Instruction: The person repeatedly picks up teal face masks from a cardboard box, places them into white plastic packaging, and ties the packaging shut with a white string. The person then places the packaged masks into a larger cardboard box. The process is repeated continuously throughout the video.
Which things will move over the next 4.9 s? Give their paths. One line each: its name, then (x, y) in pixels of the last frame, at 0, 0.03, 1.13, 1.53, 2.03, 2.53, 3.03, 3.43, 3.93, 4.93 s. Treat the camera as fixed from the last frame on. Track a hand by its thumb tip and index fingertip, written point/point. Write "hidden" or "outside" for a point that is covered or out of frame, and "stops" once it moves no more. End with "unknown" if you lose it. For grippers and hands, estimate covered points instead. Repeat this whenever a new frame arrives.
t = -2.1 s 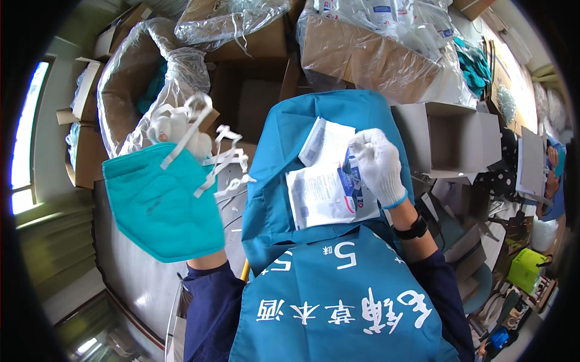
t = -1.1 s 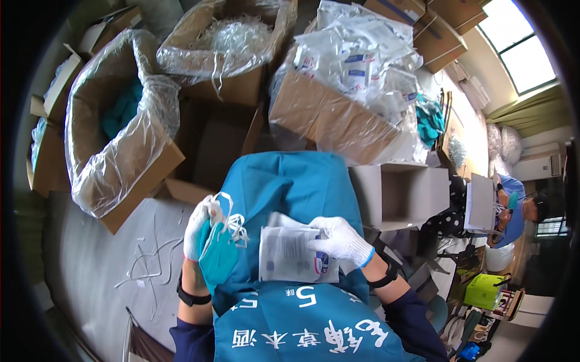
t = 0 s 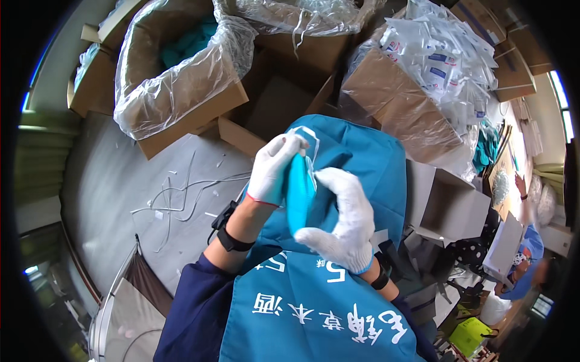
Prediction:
stack of teal face masks: (300, 192) (301, 192) (357, 210) (348, 168) (345, 143) (333, 134) (294, 148) (280, 153) (346, 140) (337, 162)
bunch of white elastic straps: (309, 149) (314, 151) hidden hidden (338, 193) (348, 194) (319, 116) (291, 231) (337, 192) (347, 111)
left hand: (293, 137)/(304, 146) (297, 138)/(307, 147) (352, 220)/(350, 205) (335, 150)/(331, 143) (336, 148)/(337, 139) (343, 142)/(343, 139) (307, 146)/(309, 170) (268, 156)/(281, 192) (285, 141)/(310, 151) (341, 172)/(344, 170)
right hand: (311, 213)/(334, 176) (308, 212)/(330, 177) (369, 190)/(367, 182) (368, 203)/(365, 160) (347, 182)/(342, 171) (381, 128)/(379, 129) (345, 74)/(331, 75) (408, 64)/(396, 62) (361, 147)/(361, 147) (363, 100)/(357, 104)

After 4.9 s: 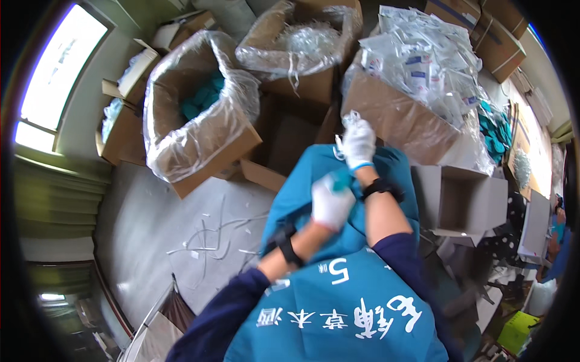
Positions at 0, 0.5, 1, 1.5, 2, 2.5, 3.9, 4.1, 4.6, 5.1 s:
stack of teal face masks: (341, 180) (277, 165) hidden hidden hidden hidden hidden hidden hidden hidden
bunch of white elastic straps: (346, 134) (375, 165) (388, 167) (398, 183) (404, 193) (399, 193) (328, 183) (343, 181) (375, 194) (370, 190)
left hand: (347, 189)/(349, 187) (263, 165)/(261, 157) (312, 156)/(316, 146) (386, 210)/(388, 198) (384, 210)/(383, 223) (381, 207)/(378, 221) (317, 174)/(319, 185) (356, 174)/(364, 185) (382, 202)/(381, 213) (378, 201)/(382, 207)
right hand: (356, 121)/(354, 126) (385, 151)/(379, 155) (401, 144)/(392, 147) (418, 144)/(408, 145) (431, 147)/(424, 148) (425, 148)/(417, 148) (447, 162)/(440, 156) (424, 162)/(417, 161) (412, 165)/(406, 164) (412, 165)/(407, 165)

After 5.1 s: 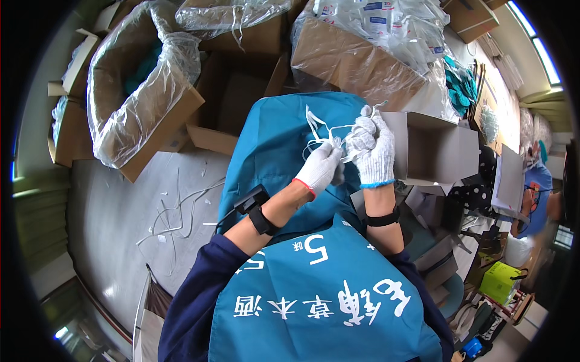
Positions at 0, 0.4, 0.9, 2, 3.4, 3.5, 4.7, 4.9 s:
bunch of white elastic straps: (330, 138) (306, 149) (301, 197) (347, 224) (334, 173) (334, 171) (314, 185) (333, 200)
left hand: (339, 150)/(344, 157) (292, 155)/(284, 159) (294, 195)/(300, 190) (234, 251)/(244, 243) (314, 164)/(314, 162) (314, 165)/(315, 162) (307, 186)/(304, 203) (298, 221)/(287, 237)
right hand: (375, 110)/(370, 109) (385, 117)/(388, 108) (292, 181)/(293, 194) (328, 263)/(330, 273) (330, 171)/(332, 175) (330, 171)/(333, 174) (313, 191)/(324, 206) (320, 235)/(331, 234)

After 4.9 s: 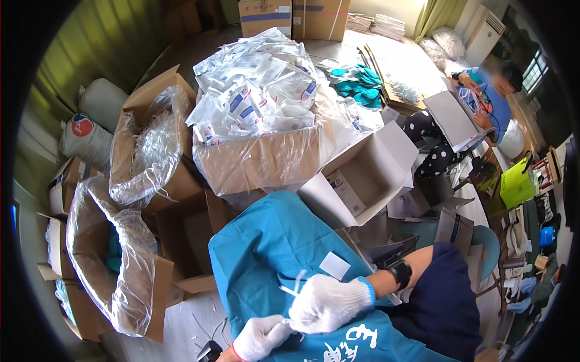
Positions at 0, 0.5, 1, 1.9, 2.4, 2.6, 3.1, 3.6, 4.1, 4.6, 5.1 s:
bunch of white elastic straps: (295, 294) (341, 276) (311, 266) (197, 241) hidden hidden hidden hidden hidden hidden hidden
white printed mask packet: (345, 193) (345, 193) (345, 193) (345, 193) (345, 193) (345, 193) (346, 197) (329, 223) (300, 279) (288, 274) (267, 267)
left hand: (283, 321)/(284, 334) (218, 328)/(223, 338) (177, 253)/(192, 254) (194, 218)/(200, 232) (186, 207)/(182, 205) (228, 240)/(222, 234) (224, 239)/(216, 234) (310, 212)/(292, 195) (302, 257)/(299, 257) (282, 255)/(280, 259) (237, 264)/(233, 262)
right hand: (296, 326)/(306, 320) (338, 265)/(353, 269) (302, 228)/(296, 243) (300, 252)/(293, 261) (337, 226)/(331, 232) (357, 181)/(355, 177) (343, 169)/(347, 169) (358, 197)/(356, 189) (298, 252)/(300, 244) (279, 236)/(288, 235) (301, 212)/(280, 217)

